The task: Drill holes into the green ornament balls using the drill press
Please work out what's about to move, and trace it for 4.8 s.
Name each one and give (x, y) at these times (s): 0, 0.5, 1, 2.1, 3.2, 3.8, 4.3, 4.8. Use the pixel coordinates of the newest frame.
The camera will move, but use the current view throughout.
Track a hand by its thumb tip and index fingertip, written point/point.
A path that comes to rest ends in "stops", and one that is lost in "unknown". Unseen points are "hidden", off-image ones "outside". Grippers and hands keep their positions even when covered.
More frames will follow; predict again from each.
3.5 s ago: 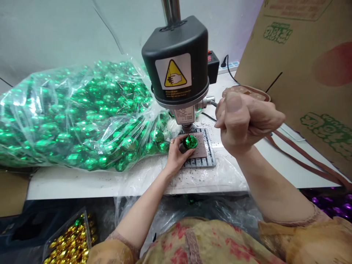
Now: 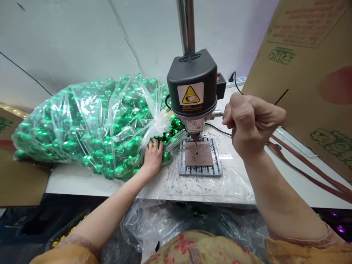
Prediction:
green ornament ball: hidden hidden (179, 126) (194, 148) (195, 147) (198, 149) stops
left hand: (159, 148)/(162, 142) (178, 131)/(177, 126) (183, 130)/(180, 120) (198, 151)/(194, 140) (199, 150)/(193, 140) (203, 155)/(196, 143) stops
right hand: (232, 97)/(226, 125) (233, 97)/(226, 125) (232, 97)/(226, 127) (235, 94)/(226, 124) (227, 56)/(222, 97) (228, 80)/(224, 115) (232, 112)/(234, 141) (227, 124)/(234, 143)

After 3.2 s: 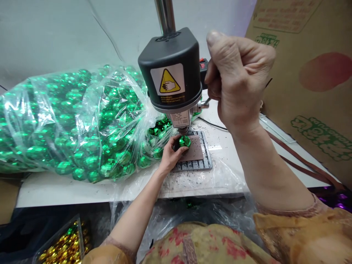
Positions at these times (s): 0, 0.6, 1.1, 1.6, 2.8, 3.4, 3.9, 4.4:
drill press feed lever: (208, 100) (204, 105) (203, 109) (204, 113) (201, 109) (201, 109) (204, 109) (205, 108)
green ornament ball: (184, 142) (187, 145) (187, 145) (187, 145) (185, 203) hidden hidden hidden
green ornament ball: hidden hidden hidden hidden hidden (168, 129) (171, 137) (176, 146)
left hand: (188, 146)/(182, 136) (192, 150)/(185, 139) (192, 150)/(185, 139) (192, 151)/(185, 139) (184, 191)/(188, 185) (167, 140)/(166, 135) (168, 136)/(167, 128) (182, 147)/(176, 136)
right hand: (205, 21)/(206, 85) (209, 58)/(209, 106) (216, 102)/(221, 135) (212, 116)/(221, 137) (216, 75)/(209, 113) (217, 75)/(212, 113) (214, 76)/(209, 114) (213, 73)/(215, 115)

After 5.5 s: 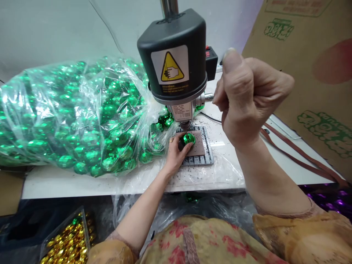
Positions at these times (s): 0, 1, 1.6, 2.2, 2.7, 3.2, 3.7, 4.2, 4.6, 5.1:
drill press feed lever: (212, 97) (210, 105) (211, 106) (209, 98) (208, 97) (210, 95) (211, 96) (212, 96) (212, 96) (211, 101)
green ornament ball: (188, 140) (188, 140) (188, 140) (192, 203) hidden hidden hidden hidden hidden hidden
green ornament ball: hidden hidden hidden hidden (168, 117) (166, 121) (179, 143) (186, 141) stops
left hand: (192, 143)/(186, 133) (192, 142)/(186, 133) (191, 142)/(187, 134) (201, 218)/(197, 196) (172, 122)/(173, 122) (168, 121)/(166, 115) (183, 145)/(177, 135) (190, 145)/(185, 133) (193, 145)/(186, 133) (194, 145)/(186, 133)
right hand: (231, 47)/(218, 103) (221, 111)/(223, 134) (216, 118)/(219, 137) (222, 44)/(217, 99) (227, 42)/(219, 101) (225, 48)/(220, 102) (227, 46)/(217, 101) (229, 43)/(219, 100) (227, 45)/(218, 102) (227, 93)/(221, 127)

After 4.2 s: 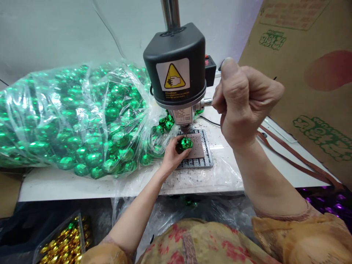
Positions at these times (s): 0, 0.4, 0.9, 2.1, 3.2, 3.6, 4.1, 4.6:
green ornament ball: (186, 144) (188, 143) (188, 143) (189, 161) hidden hidden hidden hidden
green ornament ball: hidden hidden hidden hidden (166, 123) (175, 141) (181, 141) (188, 143)
left hand: (190, 147)/(185, 136) (193, 147)/(186, 135) (193, 148)/(186, 136) (199, 167)/(188, 155) (168, 126)/(171, 121) (178, 141)/(173, 133) (186, 144)/(181, 134) (191, 148)/(186, 136)
right hand: (225, 59)/(218, 106) (224, 60)/(217, 107) (224, 100)/(219, 131) (218, 46)/(215, 100) (222, 52)/(219, 103) (226, 57)/(218, 104) stops

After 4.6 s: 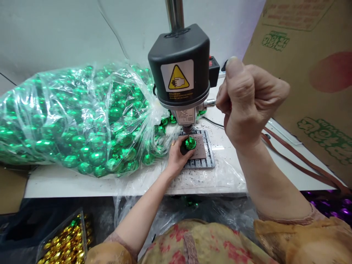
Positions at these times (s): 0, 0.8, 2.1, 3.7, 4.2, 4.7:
green ornament ball: (190, 144) (190, 144) (190, 205) hidden hidden hidden
left hand: (193, 148)/(188, 137) (193, 149)/(189, 137) (198, 218)/(200, 203) (175, 149)/(180, 147) unknown
right hand: (230, 59)/(221, 106) (228, 104)/(224, 134) (226, 57)/(220, 105) (231, 61)/(220, 107) unknown

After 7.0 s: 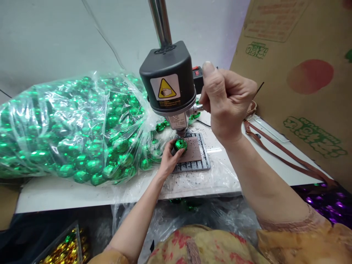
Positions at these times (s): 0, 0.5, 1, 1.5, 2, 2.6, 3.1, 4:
drill press feed lever: (200, 107) (201, 108) (198, 109) (197, 113) (200, 115) (201, 116) (198, 111) (197, 110)
left hand: (184, 148)/(178, 139) (190, 151)/(183, 140) stops
right hand: (202, 61)/(204, 105) (201, 58)/(201, 101) (206, 81)/(204, 117) (210, 106)/(215, 134) (207, 118)/(215, 137) (205, 127)/(215, 142) (207, 85)/(205, 117) (204, 82)/(204, 117)

